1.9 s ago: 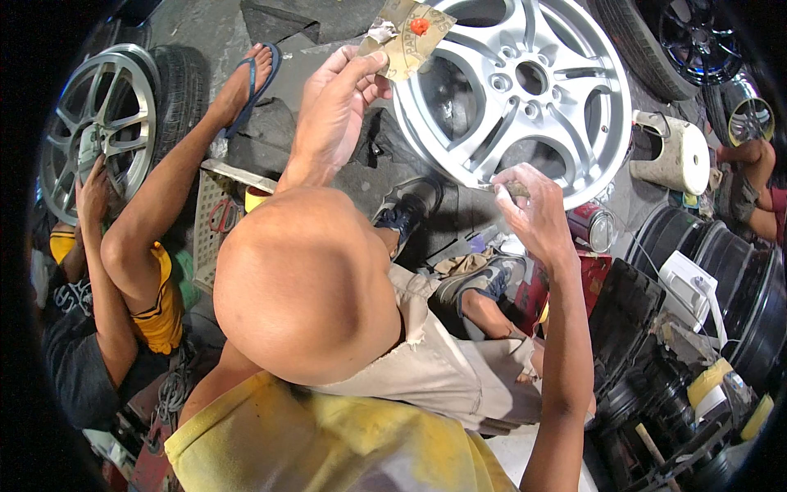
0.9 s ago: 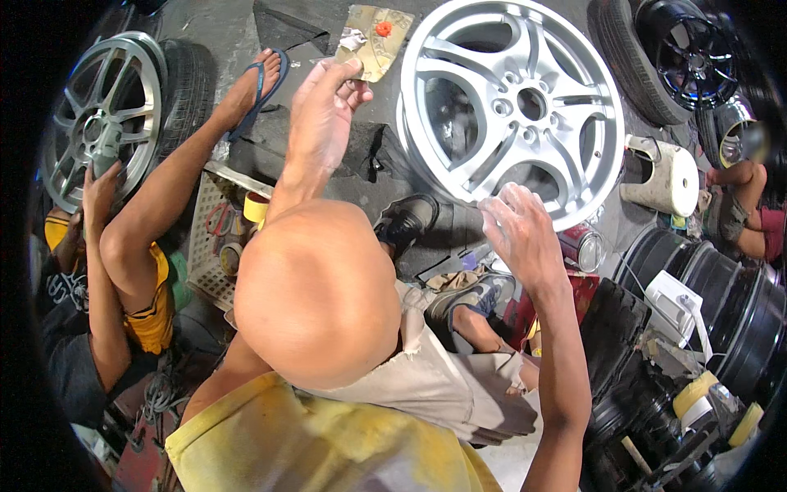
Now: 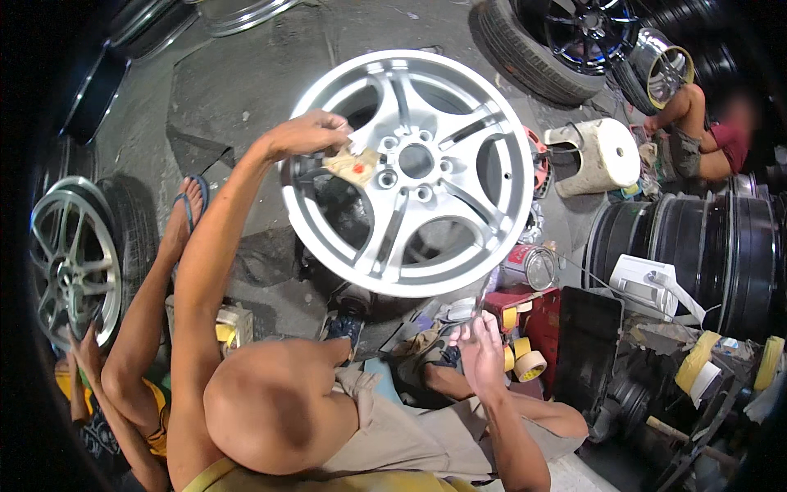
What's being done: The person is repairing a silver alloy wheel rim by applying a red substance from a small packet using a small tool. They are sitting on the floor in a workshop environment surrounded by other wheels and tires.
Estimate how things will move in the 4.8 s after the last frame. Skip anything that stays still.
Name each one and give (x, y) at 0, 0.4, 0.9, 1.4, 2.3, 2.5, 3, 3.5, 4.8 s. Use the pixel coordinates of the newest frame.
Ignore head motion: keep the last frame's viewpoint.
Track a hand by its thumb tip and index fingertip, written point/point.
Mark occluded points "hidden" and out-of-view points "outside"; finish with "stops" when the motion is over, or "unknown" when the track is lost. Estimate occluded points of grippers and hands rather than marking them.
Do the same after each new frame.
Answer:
cardboard piece with red putty: (353, 166) (365, 164) (432, 242) (226, 157) (373, 316) (371, 306) (309, 212) (305, 211) hidden
small flat putty blade: (477, 310) (470, 307) (548, 162) (536, 291) (466, 328) (466, 323) (476, 295) (451, 280) (469, 320)
left hand: (346, 138)/(336, 145) (351, 144)/(340, 153) (407, 238)/(409, 246) (219, 177)/(225, 172) (356, 301)/(363, 294) (347, 286)/(353, 282) (280, 220)/(283, 221) (279, 219)/(284, 218) unknown
right hand: (481, 320)/(473, 317) (487, 291)/(470, 295) (558, 154)/(545, 156) (546, 278)/(541, 284) (464, 338)/(473, 327) (465, 336)/(471, 325) (474, 301)/(482, 299) (448, 287)/(457, 279) (465, 323)/(475, 318)

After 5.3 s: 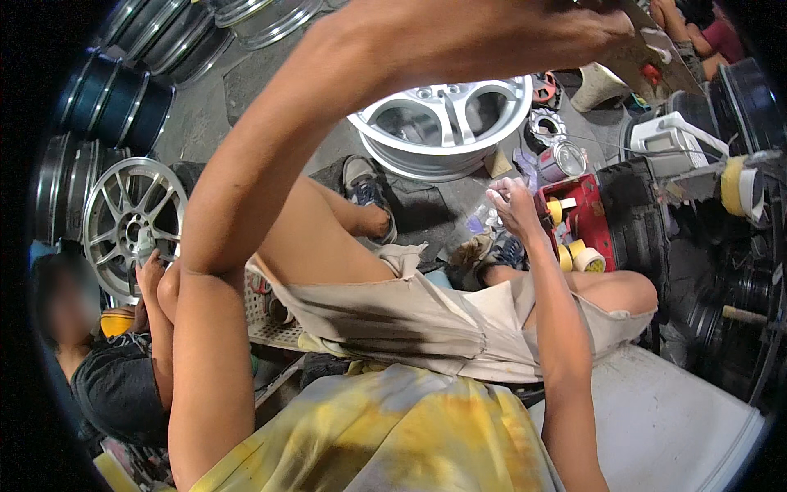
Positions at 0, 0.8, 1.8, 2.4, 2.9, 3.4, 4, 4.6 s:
cardboard piece with red putty: (649, 64) (346, 37) (462, 102) (474, 108) (477, 104) (462, 64) hidden hidden
small flat putty blade: (502, 192) (465, 169) (465, 130) (463, 138) (477, 133) (471, 154) (470, 167) (468, 168)
left hand: (622, 20)/(622, 31) (328, 39)/(327, 44) (436, 95)/(435, 99) (448, 101)/(451, 104) (449, 99)/(450, 103) (426, 60)/(430, 58) outside outside
right hand: (487, 192)/(493, 188) (458, 170)/(465, 169) (468, 148)/(468, 138) (469, 148)/(468, 150) (481, 145)/(481, 141) (480, 167)/(480, 160) (471, 177)/(475, 171) (464, 175)/(470, 170)

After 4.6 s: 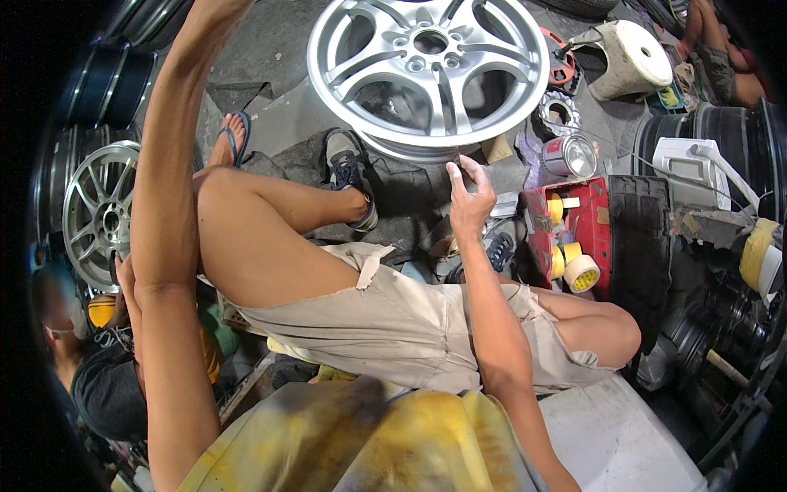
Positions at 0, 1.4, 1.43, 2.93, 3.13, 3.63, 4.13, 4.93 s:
right hand: (453, 166)/(461, 159) (448, 168)/(456, 160) (447, 169)/(454, 161) (452, 169)/(459, 161) (457, 163)/(465, 157) (454, 167)/(462, 160) (461, 171)/(468, 162) (469, 165)/(467, 164)

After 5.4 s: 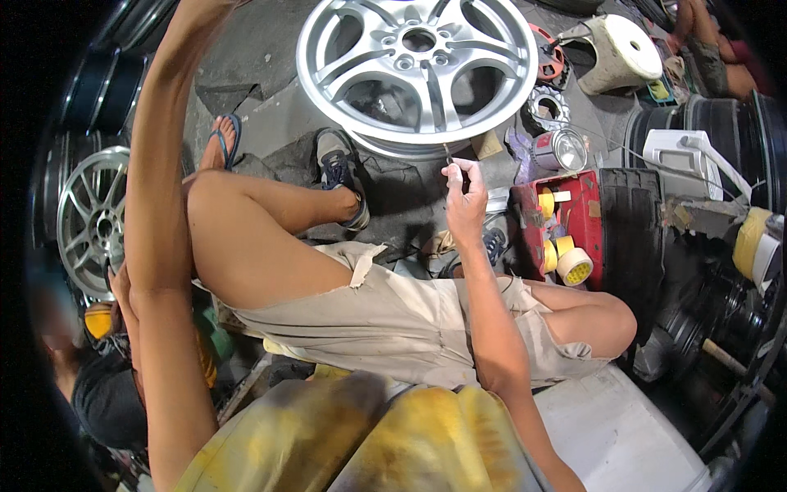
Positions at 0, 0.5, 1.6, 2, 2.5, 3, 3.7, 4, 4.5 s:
small flat putty blade: (448, 155) (442, 153) (444, 172) (446, 157) (441, 155) (446, 154) (450, 157) (441, 157) (451, 154)

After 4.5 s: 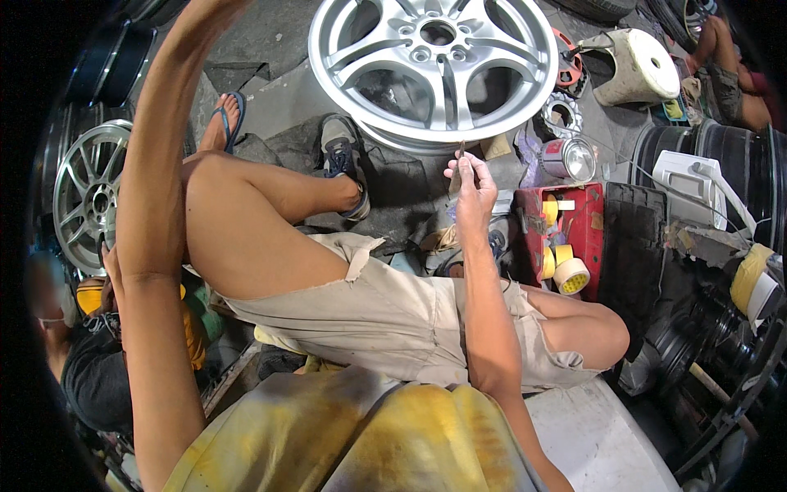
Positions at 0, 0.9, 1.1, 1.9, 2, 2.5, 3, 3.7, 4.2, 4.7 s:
small flat putty blade: (461, 154) (445, 152) (453, 153) (444, 154) (444, 151) (475, 151) (473, 159) (456, 145) (497, 143) (479, 152)
right hand: (465, 160)/(458, 155) (447, 156)/(440, 157) (455, 157)/(449, 154) (448, 160)/(443, 159) (451, 161)/(448, 159) (479, 160)/(474, 157) (478, 173)/(475, 161) (471, 154)/(468, 146) (508, 156)/(504, 145) (484, 158)/(480, 157)

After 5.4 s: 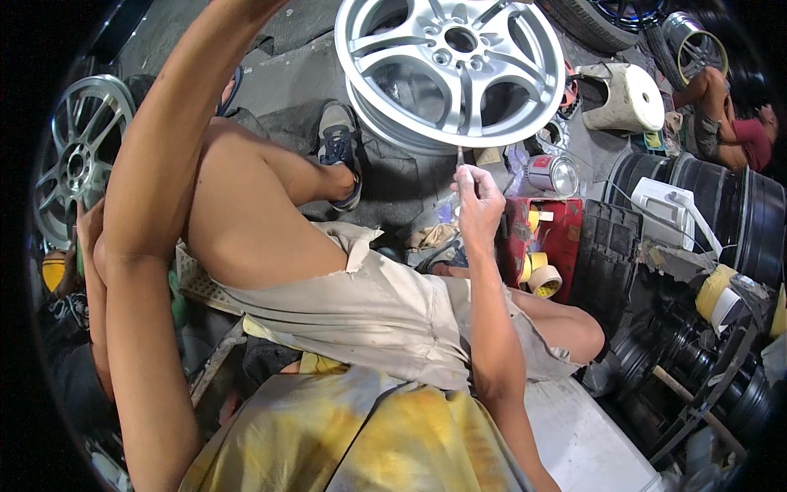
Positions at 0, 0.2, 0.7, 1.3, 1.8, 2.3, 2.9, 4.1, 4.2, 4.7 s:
cardboard piece with red putty: hidden hidden hidden hidden hidden hidden (460, 144) (397, 169) stops
small flat putty blade: (460, 160) (482, 159) (479, 158) (463, 156) (476, 156) (424, 176) (434, 214) (471, 223) (468, 225) (457, 231)
crumpled beige rag: (433, 237) (433, 237) (433, 237) (433, 237) (433, 237) (433, 237) (433, 237) (433, 237) (433, 237) (446, 227)
left hand: outside outside outside outside outside outside (448, 140)/(458, 118) (418, 215)/(415, 209) (425, 226)/(424, 222) (455, 221)/(451, 226)
right hand: (466, 170)/(461, 169) (483, 169)/(479, 168) (480, 166)/(476, 166) (467, 165)/(464, 165) (476, 165)/(472, 165) (428, 189)/(425, 193) (433, 216)/(437, 212) (463, 221)/(468, 224) (460, 223)/(465, 227) (455, 234)/(460, 238)

